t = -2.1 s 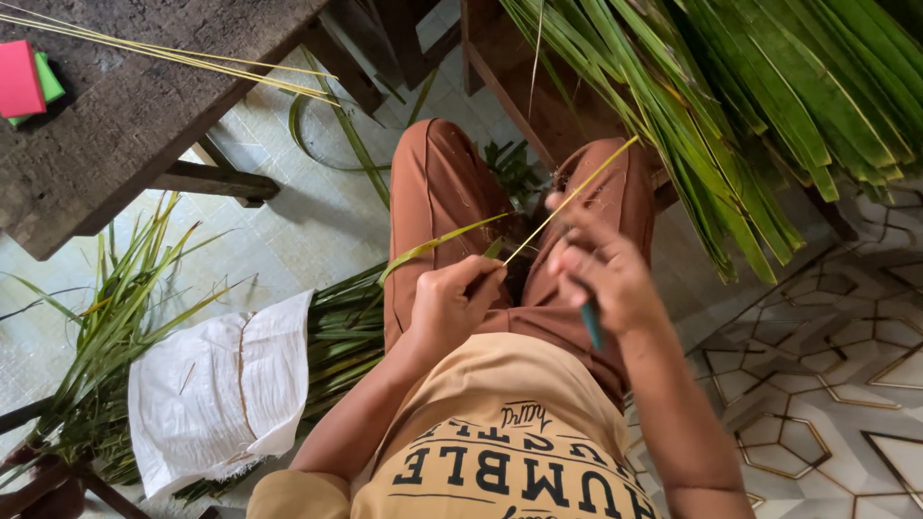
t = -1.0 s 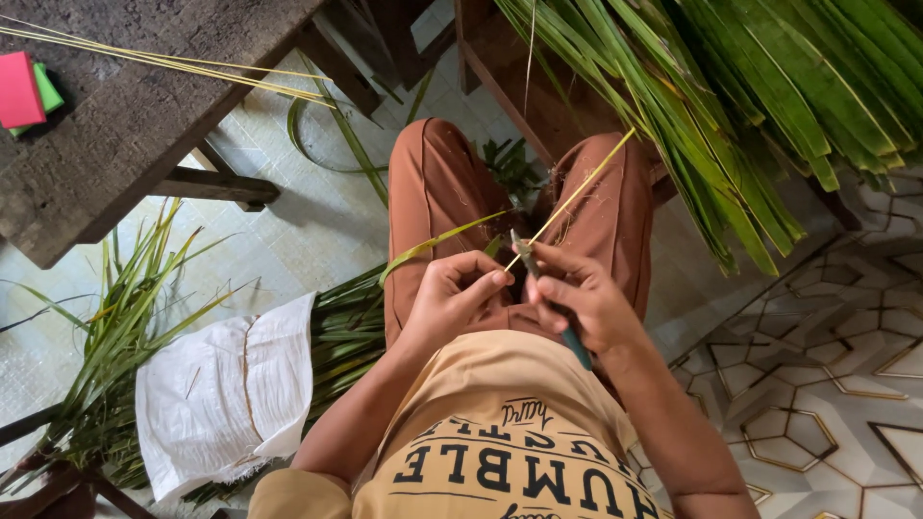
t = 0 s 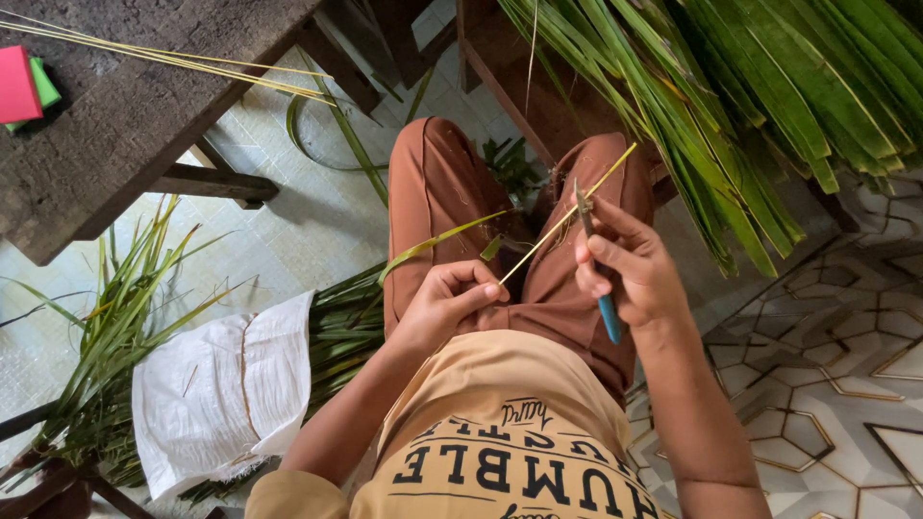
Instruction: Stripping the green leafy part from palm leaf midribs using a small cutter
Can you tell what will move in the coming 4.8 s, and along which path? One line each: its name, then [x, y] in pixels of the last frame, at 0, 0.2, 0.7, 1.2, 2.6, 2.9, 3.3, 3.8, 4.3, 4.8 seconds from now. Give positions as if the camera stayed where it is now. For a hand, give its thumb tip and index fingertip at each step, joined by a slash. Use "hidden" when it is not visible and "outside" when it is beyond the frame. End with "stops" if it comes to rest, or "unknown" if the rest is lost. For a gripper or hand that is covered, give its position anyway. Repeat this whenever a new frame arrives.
small blue-handled cutter: [596, 262] [583, 291] [594, 264] [542, 306] [578, 275] [552, 292] [598, 259] [549, 289] [603, 254] [570, 283]
thin yellow palm midrib: [565, 216] [566, 214] [563, 217] [568, 201] [548, 228] [551, 220] [539, 244] [537, 223] [514, 246] [529, 229]
left hand: [495, 288]/[498, 293] [501, 288]/[500, 283] [491, 279]/[493, 274] [496, 272]/[494, 273] [503, 282]/[516, 265] [515, 266]/[525, 256] [496, 289]/[505, 284] [502, 266]/[513, 262] [480, 287]/[492, 289] [492, 270]/[501, 269]
right hand: [593, 242]/[590, 195] [566, 262]/[565, 231] [587, 240]/[586, 194] [531, 295]/[524, 250] [573, 251]/[568, 205] [542, 280]/[538, 229] [590, 230]/[591, 179] [537, 273]/[532, 221] [588, 219]/[589, 168] [557, 249]/[549, 201]

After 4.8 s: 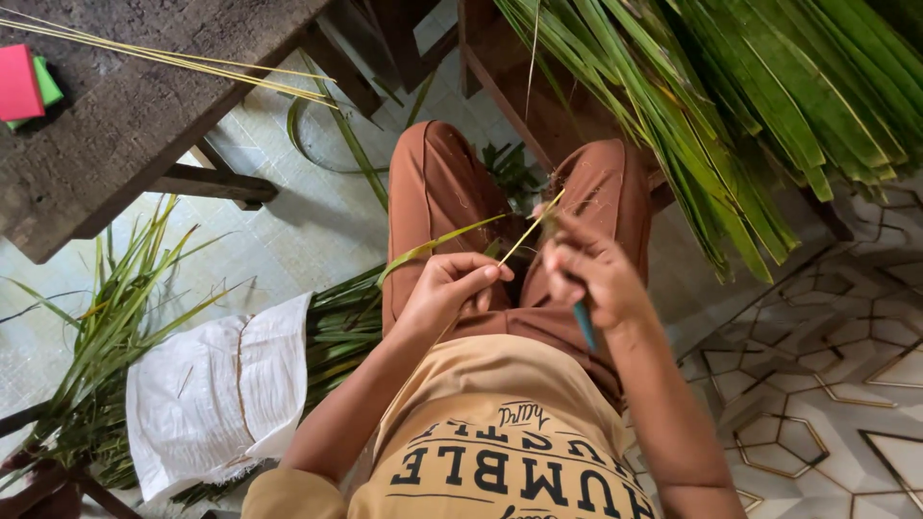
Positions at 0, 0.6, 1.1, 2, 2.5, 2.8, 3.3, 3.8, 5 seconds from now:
small blue-handled cutter: [570, 284] [555, 290] [587, 253] [553, 267] [552, 271] [549, 273] [544, 274] [554, 283] [616, 259]
thin yellow palm midrib: [529, 231] [527, 232] [524, 233] [527, 193] [539, 219] [532, 220] [526, 227] [526, 230] [519, 241]
left hand: [492, 271]/[501, 270] [496, 278]/[501, 272] [490, 280]/[497, 277] [504, 240]/[518, 237] [503, 259]/[517, 262] [493, 273]/[505, 279] [498, 274]/[506, 275] [490, 271]/[506, 285] [482, 279]/[499, 296]
right hand: [557, 251]/[549, 202] [545, 260]/[535, 218] [584, 219]/[580, 165] [545, 263]/[543, 216] [562, 250]/[560, 200] [590, 231]/[588, 181] [540, 269]/[534, 220] [540, 268]/[533, 217] [614, 230]/[602, 179]

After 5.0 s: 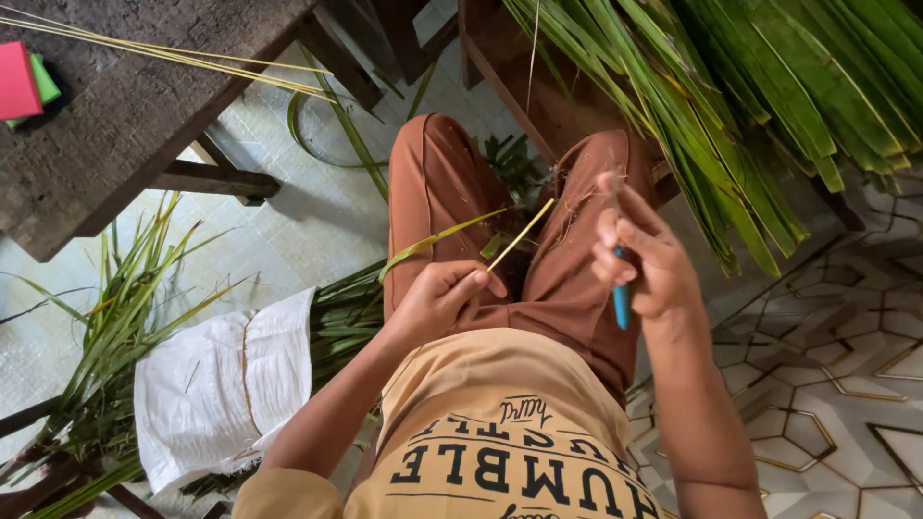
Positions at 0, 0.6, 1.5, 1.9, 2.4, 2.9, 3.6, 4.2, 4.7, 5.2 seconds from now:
small blue-handled cutter: [617, 255] [562, 289] [542, 299] [596, 273] [625, 244] [543, 286] [632, 242] [587, 262] [644, 230] [558, 275]
thin yellow palm midrib: [519, 236] [554, 211] [558, 213] [550, 230] [544, 239] [569, 203] [542, 208] [563, 217] [523, 217] [562, 210]
left hand: [481, 275]/[499, 292] [494, 276]/[505, 279] [499, 278]/[512, 291] [491, 293]/[501, 298] [483, 299]/[492, 300] [506, 271]/[514, 266] [484, 269]/[493, 266] [496, 276]/[505, 264] [468, 280]/[477, 269] [499, 270]/[504, 259]
right hand: [615, 226]/[603, 173] [550, 269]/[542, 220] [539, 290]/[529, 240] [587, 247]/[575, 199] [625, 220]/[615, 172] [539, 281]/[533, 233] [624, 216]/[626, 167] [582, 252]/[580, 206] [645, 210]/[645, 158] [550, 264]/[545, 222]

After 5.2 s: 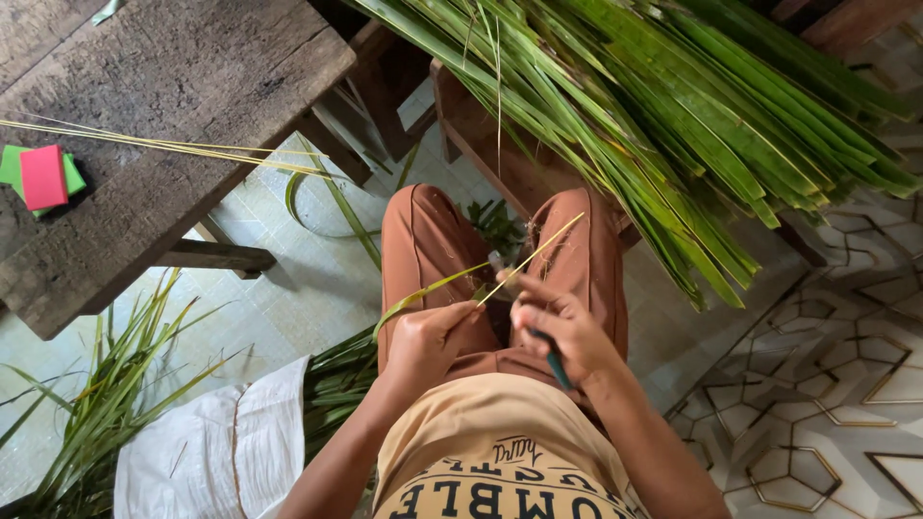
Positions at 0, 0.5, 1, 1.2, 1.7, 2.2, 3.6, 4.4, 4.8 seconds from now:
small blue-handled cutter: [531, 320] [589, 289] [515, 330] [531, 326] [578, 292] [558, 313] [576, 302] [568, 306] [525, 332]
thin yellow palm midrib: [528, 261] [523, 273] [519, 250] [521, 256] [505, 265] [528, 254] [503, 277] [493, 276] [487, 256]
left hand: [474, 319]/[479, 308] [462, 329]/[469, 315] [470, 315]/[485, 325] [467, 324]/[480, 334] [450, 326]/[466, 334] [473, 317]/[488, 323] [456, 336]/[466, 326] [453, 331]/[463, 318] [458, 320]/[469, 315]
right hand: [523, 310]/[515, 272] [583, 258]/[576, 218] [507, 325]/[497, 283] [517, 319]/[505, 279] [574, 268]/[563, 225] [542, 293]/[537, 250] [570, 277]/[561, 236] [564, 279]/[552, 241] [507, 323]/[497, 276]

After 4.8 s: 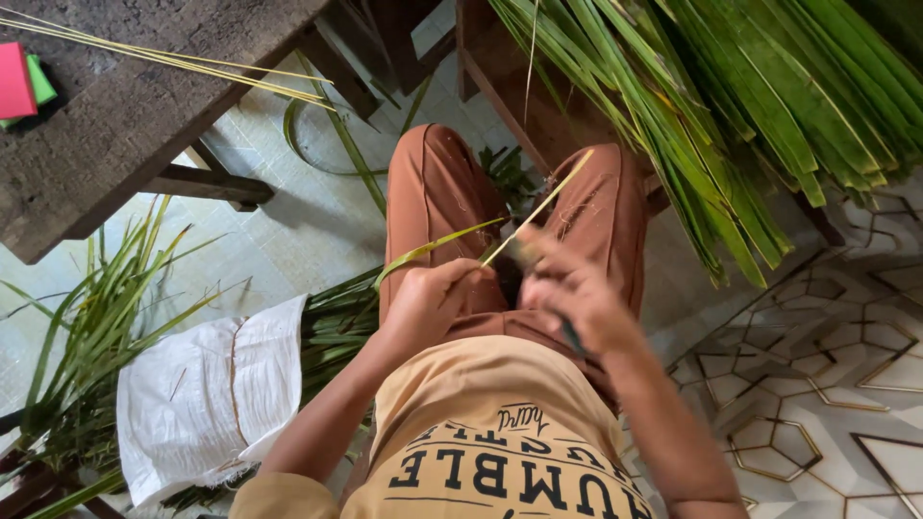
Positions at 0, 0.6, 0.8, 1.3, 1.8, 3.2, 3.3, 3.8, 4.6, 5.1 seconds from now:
small blue-handled cutter: [548, 296] [572, 271] [603, 251] [534, 294] [660, 275] [610, 194] [628, 191] [749, 143] [723, 145] [851, 150]
thin yellow palm midrib: [537, 211] [544, 231] [536, 239] [510, 227] [520, 253] [297, 52] stops
long green palm leaflet: hidden hidden hidden hidden hidden hidden hidden hidden [686, 77] [794, 57]
left hand: [475, 278]/[487, 274] [473, 294]/[485, 284] [464, 297]/[477, 286] [461, 289]/[473, 275] [471, 278]/[497, 257] [515, 260]/[522, 225] [504, 224]/[508, 221] [509, 285]/[510, 273] [510, 287]/[515, 282] [513, 277]/[510, 278]
right hand: [529, 285]/[522, 233] [569, 260]/[562, 213] [603, 235]/[598, 186] [525, 283]/[510, 240] [658, 243]/[664, 204] [590, 205]/[598, 201] [607, 196]/[617, 194] [729, 157]/[736, 146] [707, 156]/[721, 160] [818, 146]/[838, 145]

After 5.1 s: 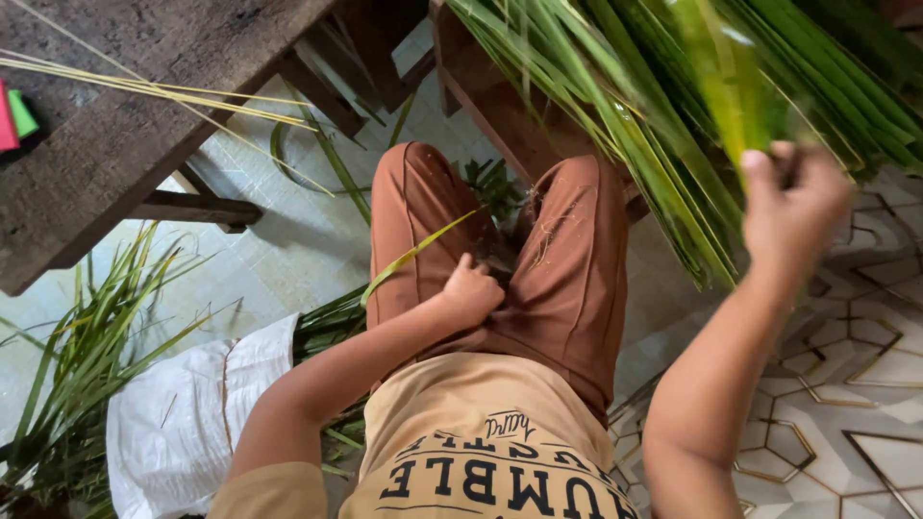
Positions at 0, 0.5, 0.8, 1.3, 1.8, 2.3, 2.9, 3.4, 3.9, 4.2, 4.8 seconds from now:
small blue-handled cutter: [786, 166] [695, 195] [635, 151] [524, 269] [503, 266] [514, 272] [527, 266] [525, 278] [521, 280] [545, 257] [504, 279]
long green palm leaflet: [725, 79] [693, 121] [638, 100] [530, 125] [574, 128] [573, 133] [549, 135] [539, 143] [522, 138] [549, 144] [528, 127]
left hand: [486, 298]/[484, 299] [510, 290]/[512, 259] [518, 270]/[504, 201] [478, 238]/[485, 223] [484, 256]/[488, 253] [480, 260]/[495, 260] [482, 275]/[475, 283] [462, 288]/[483, 244] [468, 280]/[470, 263] [450, 300]/[455, 280] [465, 272]/[464, 245]
right hand: [756, 163]/[774, 161] [666, 170]/[695, 174] [596, 125]/[615, 145] [515, 232]/[504, 191] [489, 271]/[483, 243] [511, 282]/[501, 249] [511, 257]/[513, 217] [510, 258]/[516, 216] [510, 256]/[510, 212] [539, 223]/[543, 180] [494, 257]/[502, 216]

